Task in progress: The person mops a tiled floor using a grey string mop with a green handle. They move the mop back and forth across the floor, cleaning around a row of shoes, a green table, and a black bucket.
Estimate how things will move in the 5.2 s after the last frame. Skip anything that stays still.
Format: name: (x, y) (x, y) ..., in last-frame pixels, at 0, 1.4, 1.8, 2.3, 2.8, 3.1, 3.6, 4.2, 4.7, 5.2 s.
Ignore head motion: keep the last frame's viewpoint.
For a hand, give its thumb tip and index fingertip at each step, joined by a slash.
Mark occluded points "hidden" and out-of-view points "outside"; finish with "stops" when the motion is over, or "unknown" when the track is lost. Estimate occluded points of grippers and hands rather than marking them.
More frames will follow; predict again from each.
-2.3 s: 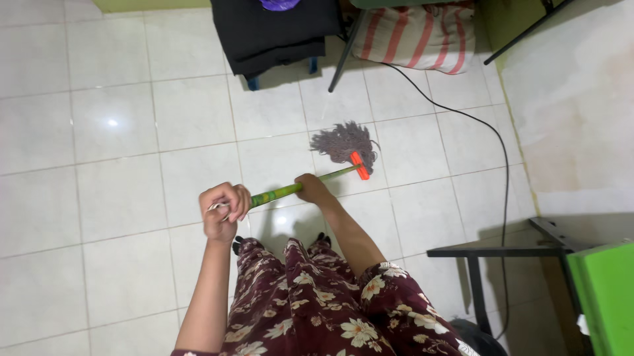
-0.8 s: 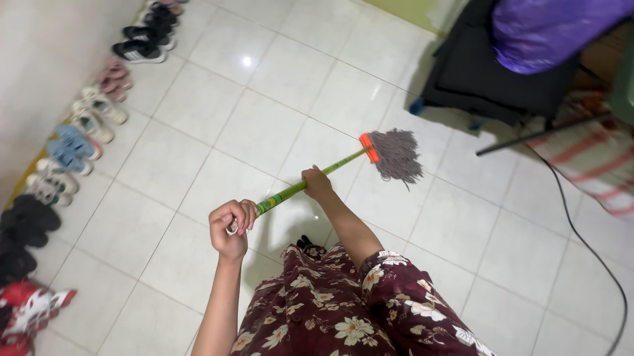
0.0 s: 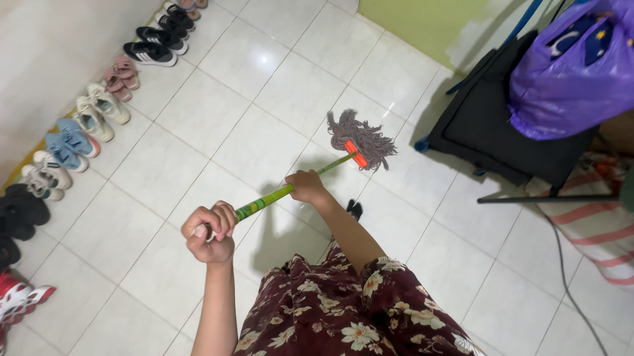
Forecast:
grey string mop with green handle: (323, 170) (346, 146) (295, 175) (356, 145) (421, 112) (424, 114) (375, 128) (303, 156) (381, 173) (492, 230)
left hand: (202, 226)/(216, 232) (271, 199)/(281, 217) (140, 250)/(177, 253) (265, 205)/(271, 215) (380, 175)/(384, 179) (372, 168)/(375, 177) (309, 185)/(320, 202) (181, 223)/(210, 235) (275, 195)/(292, 208) (422, 202)/(425, 224)
right hand: (289, 188)/(291, 188) (315, 167)/(321, 167) (266, 197)/(273, 196) (326, 171)/(333, 170) (391, 143)/(398, 141) (391, 143)/(398, 139) (346, 154)/(353, 152) (272, 176)/(286, 179) (331, 180)/(341, 188) (431, 226)/(433, 227)

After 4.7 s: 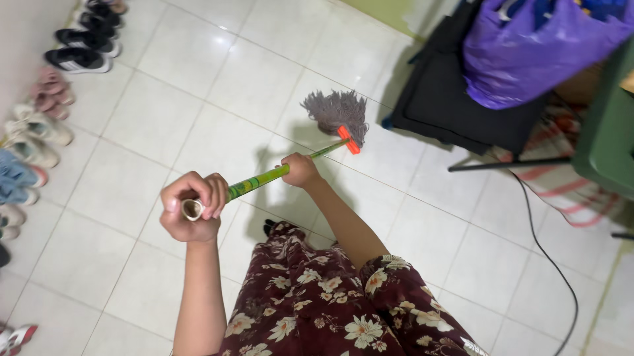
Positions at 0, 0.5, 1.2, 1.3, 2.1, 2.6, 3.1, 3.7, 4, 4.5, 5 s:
grey string mop with green handle: (315, 155) (433, 196) (387, 185) (367, 178) (349, 205) (470, 237) (487, 243) (376, 214) (312, 207) (307, 199) (365, 155)
left hand: (171, 196)/(203, 206) (348, 180)/(356, 202) (306, 187)/(304, 208) (282, 192)/(283, 213) (229, 201)/(236, 211) (427, 247)/(420, 253) (462, 272)/(456, 283) (324, 277)/(327, 291) (249, 303)/(260, 312) (206, 292)/(218, 295) (338, 233)/(342, 243)
right hand: (277, 167)/(288, 174) (385, 200)/(386, 200) (339, 182)/(346, 188) (325, 177)/(331, 183) (311, 205)/(312, 204) (414, 221)/(418, 226) (427, 230)/(433, 232) (335, 218)/(334, 218) (285, 218)/(280, 215) (276, 215)/(277, 213) (346, 180)/(349, 175)

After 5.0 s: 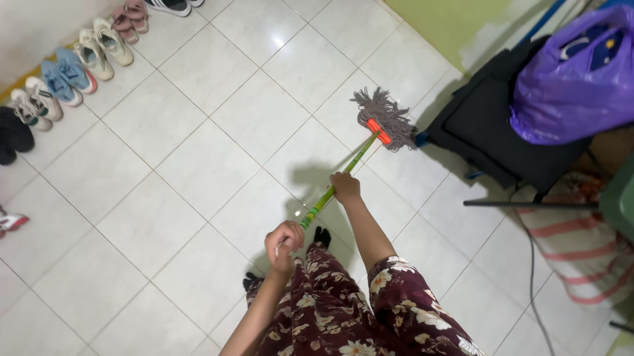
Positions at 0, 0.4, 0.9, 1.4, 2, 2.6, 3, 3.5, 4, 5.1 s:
grey string mop with green handle: (350, 167) (359, 158) (281, 165) (204, 194) (232, 167) (285, 124) (273, 151) (215, 212) (242, 214) (345, 134)
left hand: (291, 234)/(294, 245) (300, 221)/(308, 235) (201, 250)/(218, 263) (69, 316)/(104, 317) (120, 275)/(142, 275) (263, 211)/(270, 216) (230, 243)/(243, 251) outside (98, 354)/(123, 347) (284, 188)/(296, 200)
right hand: (331, 189)/(335, 184) (337, 177)/(338, 175) (271, 186)/(270, 185) (204, 219)/(199, 219) (232, 193)/(226, 191) (290, 153)/(289, 144) (266, 178)/(273, 174) (204, 243)/(218, 237) (236, 241)/(233, 239) (325, 156)/(329, 154)

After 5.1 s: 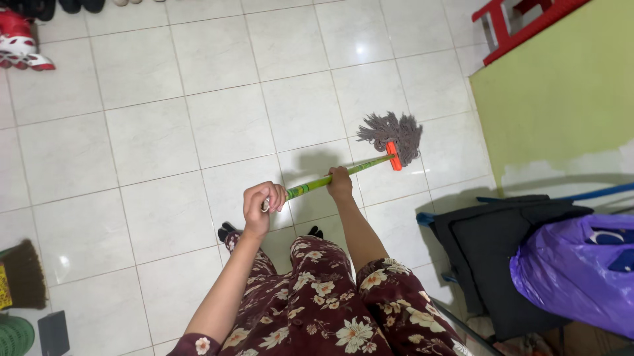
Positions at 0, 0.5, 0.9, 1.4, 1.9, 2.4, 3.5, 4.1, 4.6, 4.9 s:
grey string mop with green handle: (353, 170) (272, 149) (185, 132) (193, 140) (328, 163) (400, 192) (343, 223) (418, 327) outside outside
left hand: (265, 191)/(269, 208) (160, 198)/(173, 217) (34, 213)/(66, 229) outside/(13, 208) (205, 176)/(213, 189) (328, 209)/(325, 217) (248, 185)/(247, 189) (363, 294)/(358, 297) outside outside
right hand: (326, 177)/(330, 177) (262, 167)/(263, 166) (191, 160)/(190, 158) (174, 163)/(186, 166) (292, 170)/(298, 173) (364, 198)/(370, 196) (308, 208)/(311, 209) (373, 289)/(373, 290) (417, 355)/outside outside

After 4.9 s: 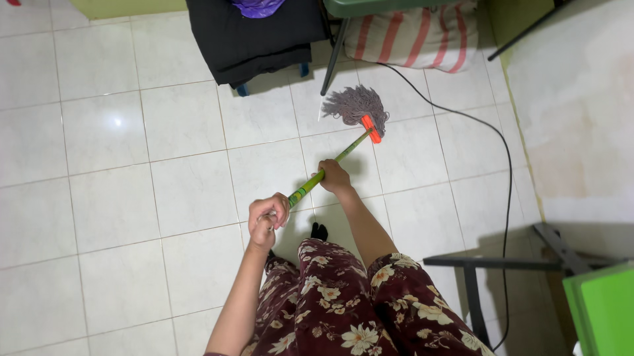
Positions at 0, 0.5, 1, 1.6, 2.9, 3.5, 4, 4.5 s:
grey string mop with green handle: (340, 157) (354, 175) (418, 161) (529, 150) (353, 144) (331, 148) (403, 91) (430, 68)
left hand: (274, 221)/(275, 221) (259, 185)/(260, 185) (345, 159)/(347, 164) (488, 165)/(486, 165) (256, 163)/(271, 184) (234, 195)/(243, 206) (359, 143)/(361, 148) (394, 112)/(399, 121)
right hand: (313, 175)/(322, 174) (323, 184)/(326, 179) (385, 171)/(384, 168) (472, 165)/(476, 164) (320, 160)/(318, 156) (302, 170)/(307, 173) (374, 124)/(381, 122) (399, 106)/(405, 105)

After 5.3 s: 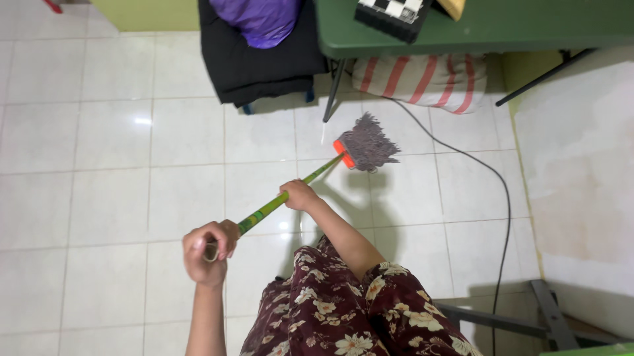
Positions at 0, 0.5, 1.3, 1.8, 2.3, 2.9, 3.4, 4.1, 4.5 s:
grey string mop with green handle: (310, 178) (253, 243) (389, 217) (487, 208) (432, 212) (258, 257) (189, 284) (228, 162) (236, 125)
left hand: (199, 235)/(219, 252) (92, 353)/(115, 351) (295, 254)/(303, 260) (441, 240)/(444, 249) (388, 256)/(394, 272) outside outside (158, 259)/(169, 259) (182, 199)/(193, 210)
right hand: (287, 200)/(283, 198) (233, 259)/(233, 260) (353, 227)/(354, 223) (443, 219)/(445, 213) (386, 216)/(393, 216) (250, 262)/(245, 261) (193, 301)/(192, 301) (235, 187)/(238, 184) (253, 155)/(250, 152)

